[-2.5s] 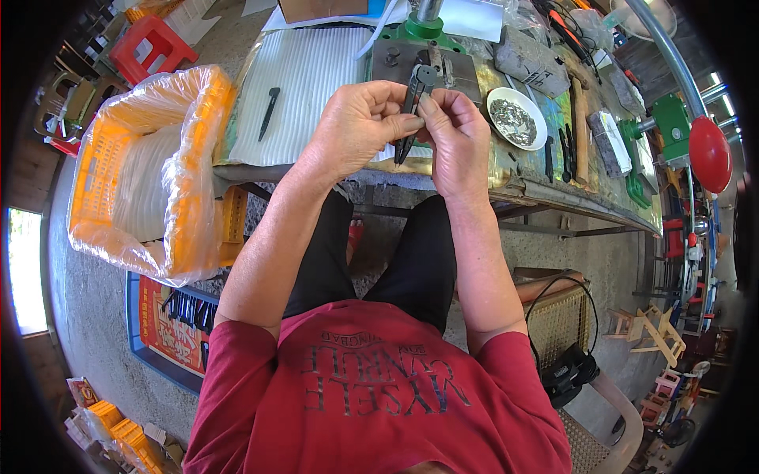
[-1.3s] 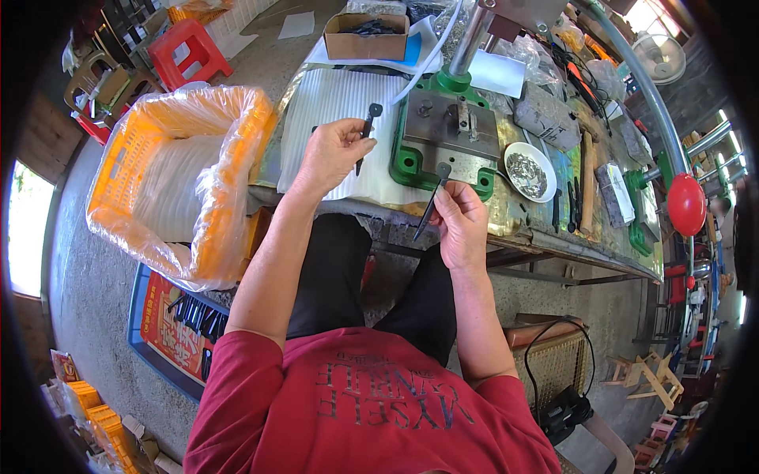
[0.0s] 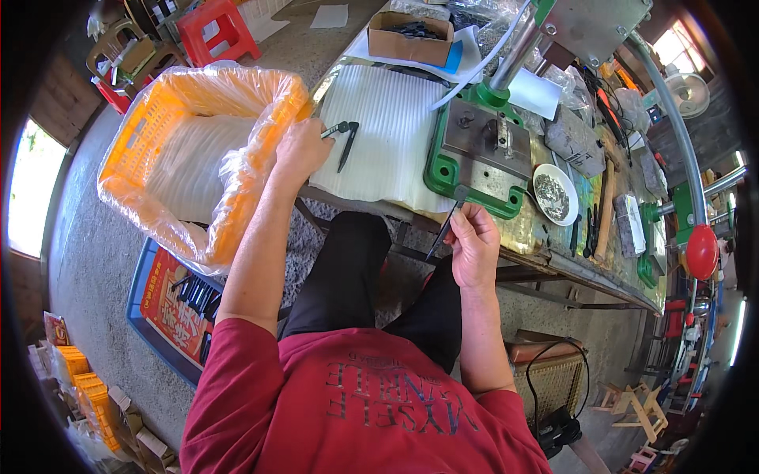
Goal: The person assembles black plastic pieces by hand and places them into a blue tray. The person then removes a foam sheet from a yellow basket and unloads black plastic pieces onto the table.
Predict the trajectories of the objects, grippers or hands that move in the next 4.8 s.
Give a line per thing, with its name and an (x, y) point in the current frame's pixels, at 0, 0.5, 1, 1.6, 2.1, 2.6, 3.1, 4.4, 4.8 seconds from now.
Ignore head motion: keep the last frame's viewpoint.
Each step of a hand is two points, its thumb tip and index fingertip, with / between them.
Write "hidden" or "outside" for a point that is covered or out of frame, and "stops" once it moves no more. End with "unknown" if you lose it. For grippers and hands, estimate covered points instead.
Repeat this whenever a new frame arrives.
black plastic piece: (327, 133) (326, 121) (352, 141) (389, 236) (369, 257) (205, 319) (201, 338) hidden hidden
black plastic piece: (447, 223) (443, 223) (435, 228) (399, 233) (376, 254) (207, 319) (203, 338) hidden hidden
left hand: (331, 139)/(319, 134) (321, 129)/(315, 124) (354, 153)/(353, 149) (392, 241)/(403, 231) (370, 264)/(380, 265) (211, 314)/(213, 313) (200, 342)/(198, 337) (152, 216)/(144, 201) (236, 212)/(236, 208)
right hand: (458, 211)/(460, 218) (454, 215)/(454, 219) (447, 217)/(447, 220) (402, 236)/(403, 239) (385, 261)/(382, 265) (390, 257)/(387, 262) (393, 255)/(394, 263) (395, 260)/(391, 264) (400, 263)/(394, 264)

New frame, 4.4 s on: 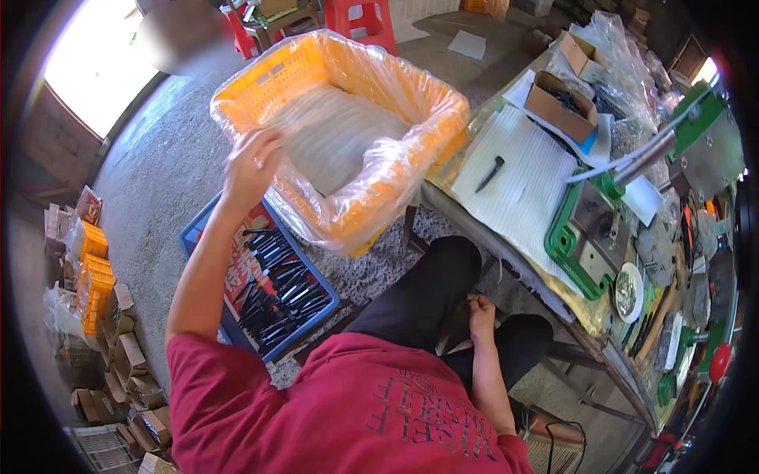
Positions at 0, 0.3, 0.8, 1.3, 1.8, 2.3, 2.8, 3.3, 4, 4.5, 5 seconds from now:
white foam sheet: (332, 136) (332, 136) (332, 136) (332, 136) (332, 136) (332, 136) (336, 126) (341, 133) (312, 81) (285, 39) (293, 54)
left hand: (273, 157)/(270, 138) (351, 192)/(350, 188) (348, 223)/(356, 219) (355, 182)/(375, 148) (355, 174)/(367, 153) (357, 160)/(359, 161) (366, 167)/(368, 156) (347, 138)/(346, 132) (291, 58)/(289, 51) (254, 12)/outside (282, 40)/(261, 6)

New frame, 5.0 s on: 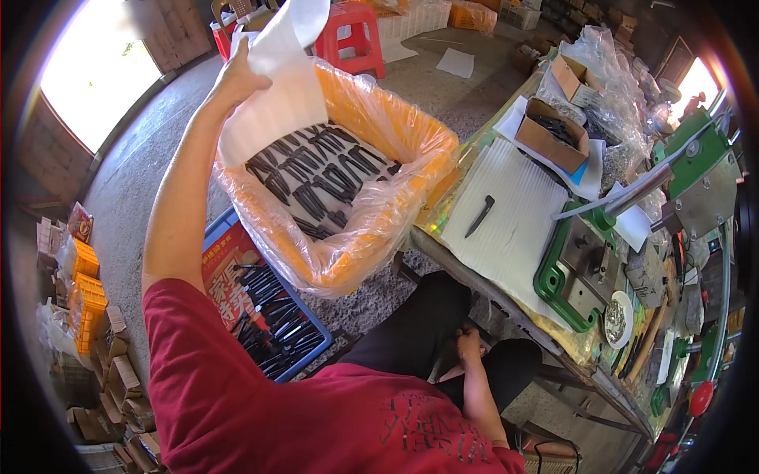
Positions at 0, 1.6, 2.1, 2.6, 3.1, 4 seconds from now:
white foam sheet: (279, 89) (579, 68) (588, 89) (588, 97) (575, 93) (575, 91)
left hand: (267, 75)/(246, 37) (584, 98)/(600, 95) (580, 126)/(595, 117) (583, 134)/(582, 128) (582, 133)/(571, 126) (584, 137)/(579, 127)
right hand: (456, 329)/(458, 324) (447, 331)/(446, 328) (446, 339)/(449, 332) (443, 340)/(444, 334) (447, 333)/(448, 327) (434, 338)/(438, 330)

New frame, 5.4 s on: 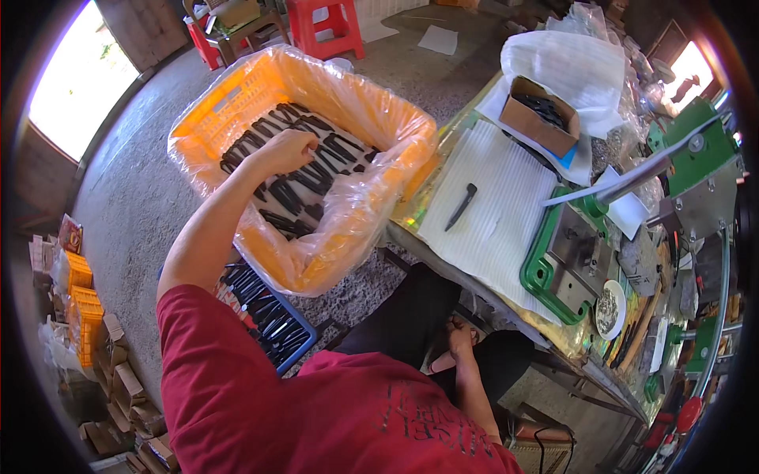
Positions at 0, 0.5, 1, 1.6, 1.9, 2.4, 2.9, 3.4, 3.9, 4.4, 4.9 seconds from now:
bunch of black plastic pieces: (311, 177) (311, 177) (321, 175) (322, 180) (322, 180) (321, 173) (316, 162) (301, 145) (357, 102) (494, 143) (523, 177)
left hand: (313, 156)/(316, 146) (308, 177)/(326, 157) (308, 176)/(336, 160) (308, 176)/(328, 165) (310, 175)/(324, 168) (310, 174)/(317, 171) (307, 169)/(316, 164) (295, 157)/(298, 155) (338, 119)/(340, 117) (475, 150)/(474, 144) (508, 176)/(512, 167)

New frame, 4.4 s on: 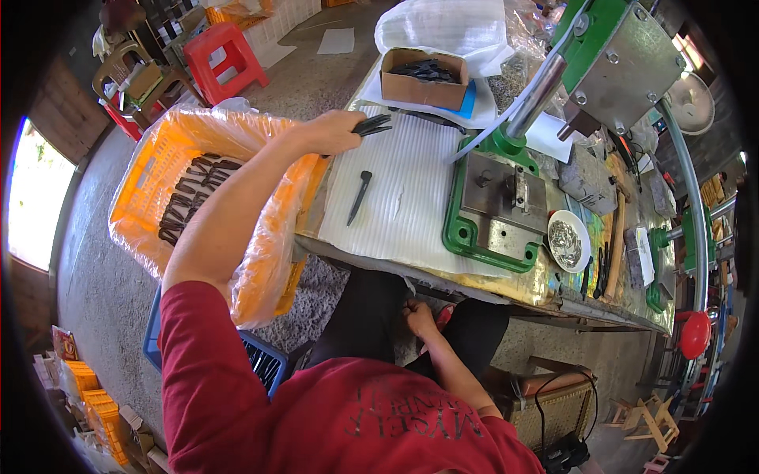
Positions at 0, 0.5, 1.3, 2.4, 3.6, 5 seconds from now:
bunch of black plastic pieces: (365, 126) (418, 145) (422, 150) (407, 146) stops
bunch of black plastic pieces: (251, 182) (251, 182) (251, 182) (251, 182) (270, 174) (422, 120)
left hand: (357, 139)/(358, 134) (407, 149)/(410, 139) (421, 165)/(417, 136) (235, 183)/(241, 168) (259, 173)/(267, 166) (412, 125)/(417, 118)

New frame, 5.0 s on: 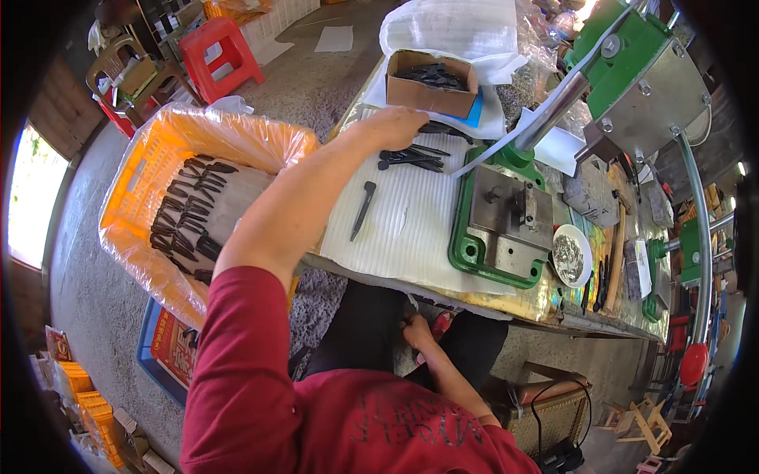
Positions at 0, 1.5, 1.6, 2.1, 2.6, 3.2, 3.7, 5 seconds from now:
bunch of black plastic pieces: (210, 246) (221, 252) (223, 252) (226, 256) (226, 256) (228, 257) (230, 274) (212, 239)
left hand: (418, 132)/(422, 125) (208, 254)/(222, 234) (210, 254)/(223, 235) (217, 248)/(224, 243) (215, 254)/(221, 250) (220, 262)/(227, 254) (214, 283)/(218, 271) (208, 247)/(210, 240)

